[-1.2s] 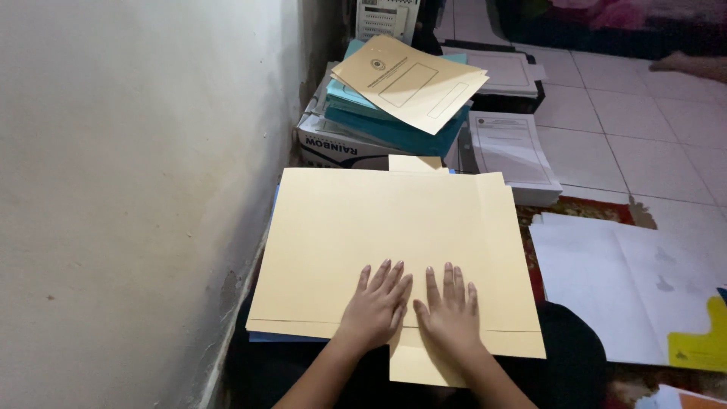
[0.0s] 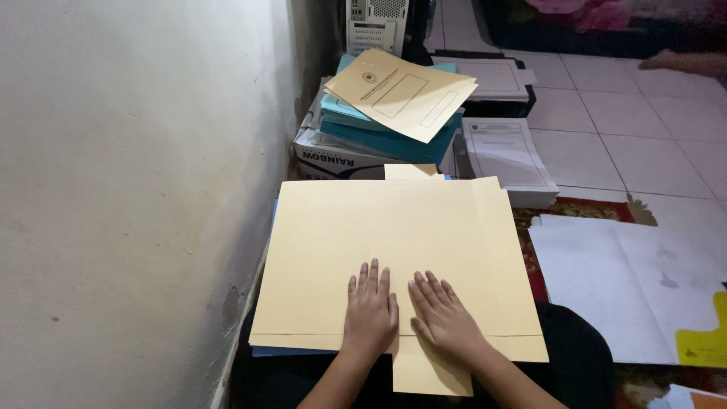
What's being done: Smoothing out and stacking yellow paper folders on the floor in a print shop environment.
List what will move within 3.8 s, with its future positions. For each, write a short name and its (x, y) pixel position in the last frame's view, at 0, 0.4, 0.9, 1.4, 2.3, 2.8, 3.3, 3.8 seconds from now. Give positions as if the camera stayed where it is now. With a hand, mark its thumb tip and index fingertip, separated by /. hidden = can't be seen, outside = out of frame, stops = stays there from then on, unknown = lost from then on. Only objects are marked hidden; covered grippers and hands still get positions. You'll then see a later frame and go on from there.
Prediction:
yellow paper folder: (393, 257) (392, 257) (393, 258) (391, 257) (380, 256) (374, 253) (360, 259) (329, 259)
left hand: (394, 296)/(388, 267) (403, 299)/(398, 269) (421, 340)/(423, 307) (424, 310)/(425, 305) (406, 318)/(411, 297) (389, 327)/(421, 301) (410, 349)/(396, 298) (397, 337)/(415, 306)
right hand: (409, 319)/(410, 281) (403, 310)/(403, 275) (455, 301)/(480, 270) (487, 298)/(502, 280) (499, 320)/(509, 269) (492, 318)/(490, 278) (427, 311)/(436, 272) (420, 317)/(413, 288)

